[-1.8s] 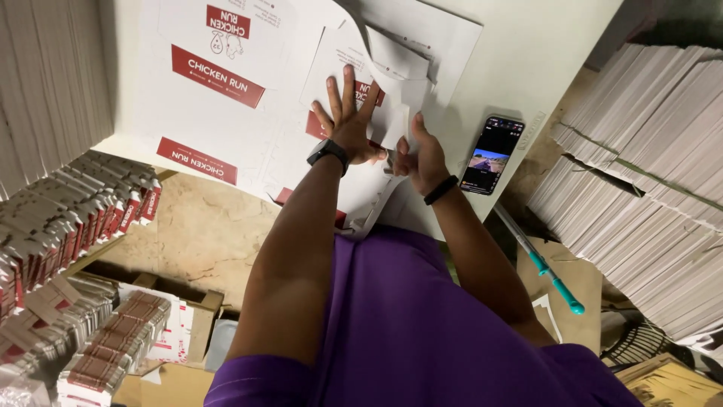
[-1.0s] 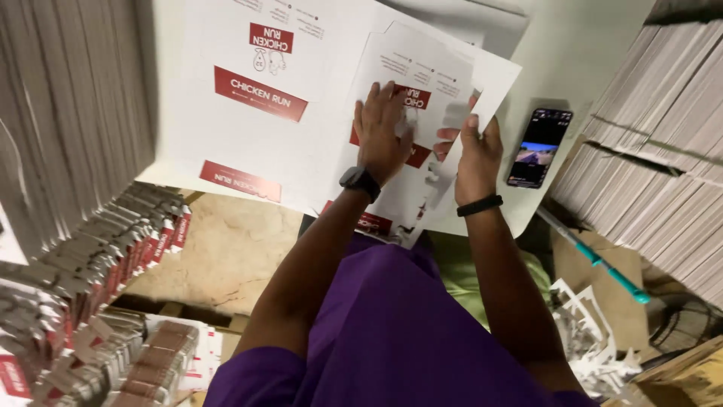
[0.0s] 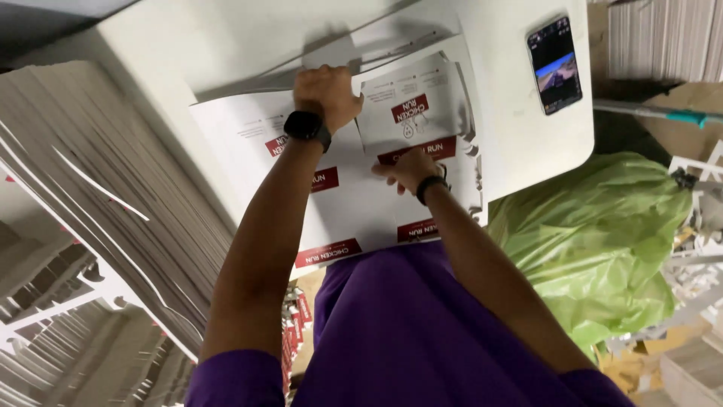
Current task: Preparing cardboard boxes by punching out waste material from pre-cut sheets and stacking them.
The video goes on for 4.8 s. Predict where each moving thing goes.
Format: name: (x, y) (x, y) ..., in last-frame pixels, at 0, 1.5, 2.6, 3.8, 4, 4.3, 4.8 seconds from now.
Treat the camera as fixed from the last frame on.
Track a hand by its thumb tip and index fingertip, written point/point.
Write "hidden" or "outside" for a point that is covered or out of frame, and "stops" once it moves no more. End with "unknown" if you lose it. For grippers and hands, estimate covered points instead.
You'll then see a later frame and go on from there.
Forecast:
stack of white pre-cut Chicken Run cardboard sheets: (345, 158) (336, 183) (325, 193) (363, 180) (357, 178) (358, 186) (359, 176)
die-cut Chicken Run box blank: (418, 153) (385, 162) (409, 155) (433, 156) stops
left hand: (361, 95)/(340, 97) (356, 189)/(356, 219) (357, 157)/(347, 155) (379, 248)/(382, 246) (384, 248)/(385, 247) (414, 243)/(406, 254) (413, 229)/(402, 231)
right hand: (371, 167)/(390, 184) (384, 178)/(391, 187) (377, 210)/(403, 216) (406, 238)/(431, 237) (404, 237)/(424, 235) (401, 232)/(420, 228) (403, 235)/(425, 233)

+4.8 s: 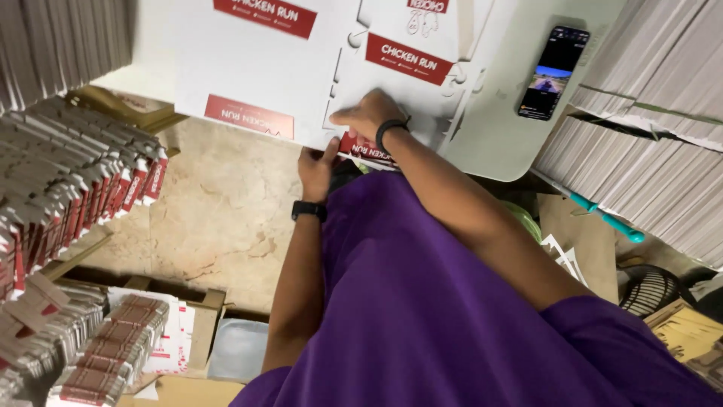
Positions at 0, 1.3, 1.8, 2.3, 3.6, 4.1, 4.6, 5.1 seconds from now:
stack of white pre-cut Chicken Run cardboard sheets: (322, 40) (332, 27) (313, 34) (303, 20) (329, 29) (376, 47) (386, 56) (399, 38)
left hand: (339, 136)/(324, 140) (322, 133)/(322, 139) (318, 129)/(312, 161) (313, 126)/(310, 153) (411, 179)/(411, 160) (441, 217)/(470, 166) (449, 166)/(421, 151) (423, 146)/(407, 160)
right hand: (330, 122)/(351, 139) (326, 132)/(362, 140) (335, 131)/(362, 124) (339, 132)/(361, 130) (429, 158)/(434, 154) (440, 165)/(431, 167) (421, 167)/(415, 174) (470, 97)/(430, 102)

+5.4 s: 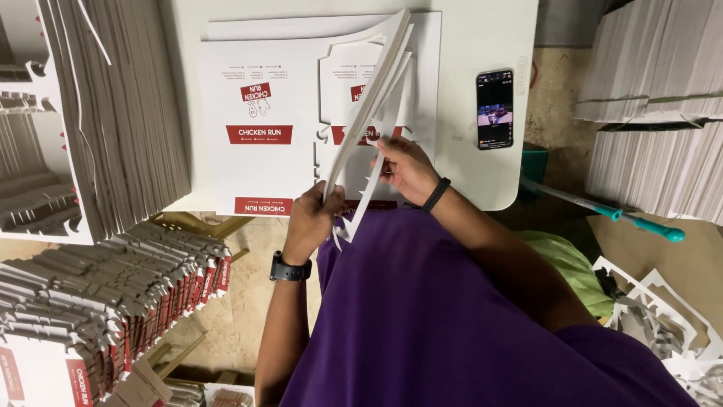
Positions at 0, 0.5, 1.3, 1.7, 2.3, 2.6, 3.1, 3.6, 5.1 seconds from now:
left hand: (342, 188)/(345, 202) (356, 192)/(357, 196) (357, 181)/(364, 195) (367, 184)/(368, 206) (319, 169)/(335, 180) (294, 171)/(309, 186) (391, 205)/(370, 209) (367, 192)/(355, 195) (325, 178)/(333, 183)
right hand: (376, 141)/(380, 148) (387, 150)/(388, 136) (381, 156)/(382, 149) (379, 143)/(385, 141) (392, 138)/(396, 130) (407, 136)/(408, 128) (391, 141)/(387, 123) (387, 144)/(387, 132) (407, 150)/(407, 129)

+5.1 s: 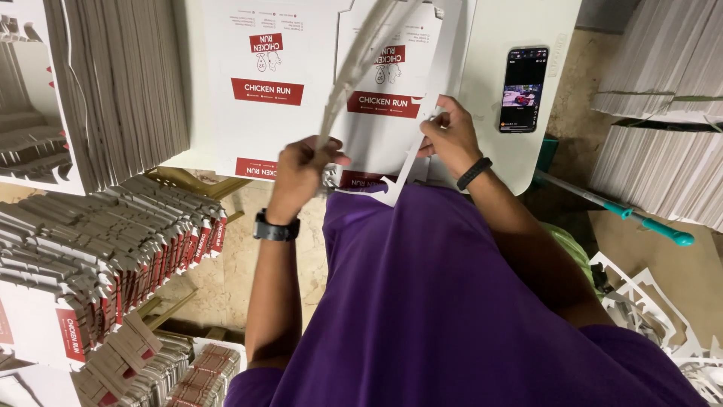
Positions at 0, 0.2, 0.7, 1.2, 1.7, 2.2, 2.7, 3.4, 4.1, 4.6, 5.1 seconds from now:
stack of white pre-cut Chicken Run cardboard sheets: (311, 90) (309, 90) (313, 92) (306, 90) (295, 89) (313, 88) (320, 84) stops
die-cut Chicken Run box blank: (382, 105) (382, 105) (382, 105) (384, 104) (382, 104) (550, 138) (564, 177) outside outside outside outside
left hand: (339, 147)/(346, 153) (387, 165)/(383, 175) (392, 171)/(386, 172) (328, 148)/(332, 158) (299, 138)/(311, 151) (394, 167)/(395, 173) (447, 180)/(456, 178) outside outside (13, 355)/outside outside
right hand: (426, 125)/(427, 101) (403, 123)/(402, 104) (415, 120)/(422, 107) (417, 179)/(433, 168) (407, 151)/(410, 161) (552, 205)/(569, 203) (569, 259)/(583, 266) (405, 205)/(390, 190) outside unknown

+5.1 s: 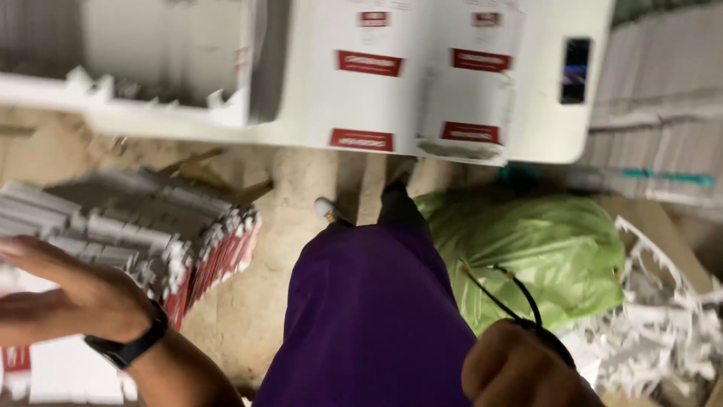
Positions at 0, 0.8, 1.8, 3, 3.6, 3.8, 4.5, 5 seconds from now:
stack of white pre-cut Chicken Run cardboard sheets: (418, 59) (425, 60) (430, 55) (431, 59) (434, 59) (436, 58) (427, 64) (431, 63)
left hand: (53, 227)/(19, 254) (318, 129)/(293, 119) (346, 95)/(329, 99) stops
right hand: outside/(556, 398) (489, 164)/(510, 146) (496, 171)/(506, 147) (498, 171)/(513, 145) (501, 168)/(513, 145) (497, 161)/(509, 142) (469, 159)/(475, 141) (466, 154)/(472, 138)

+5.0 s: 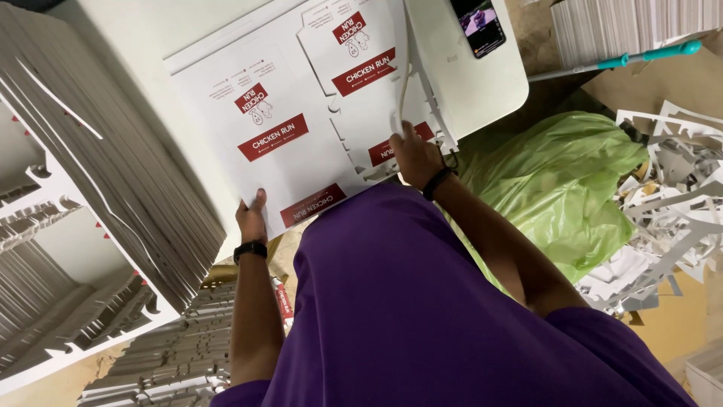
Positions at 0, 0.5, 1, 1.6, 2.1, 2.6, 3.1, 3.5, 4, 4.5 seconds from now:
left hand: (262, 187)/(254, 187) (262, 189)/(254, 189) (261, 188)/(253, 188) (261, 188)/(254, 188) (262, 187)/(254, 187) (261, 187)/(255, 188) (261, 188)/(254, 188) (261, 186)/(253, 187) (266, 198)/(231, 191) (311, 123)/(267, 57)
right hand: (403, 161)/(400, 146) (403, 148)/(401, 146) (374, 161)/(376, 158) (418, 158)/(411, 143) (417, 150)/(416, 147) (443, 150)/(440, 140) (440, 159)/(441, 139) (457, 152)/(444, 122) (317, 100)/(321, 83) (278, 79)/(302, 73)

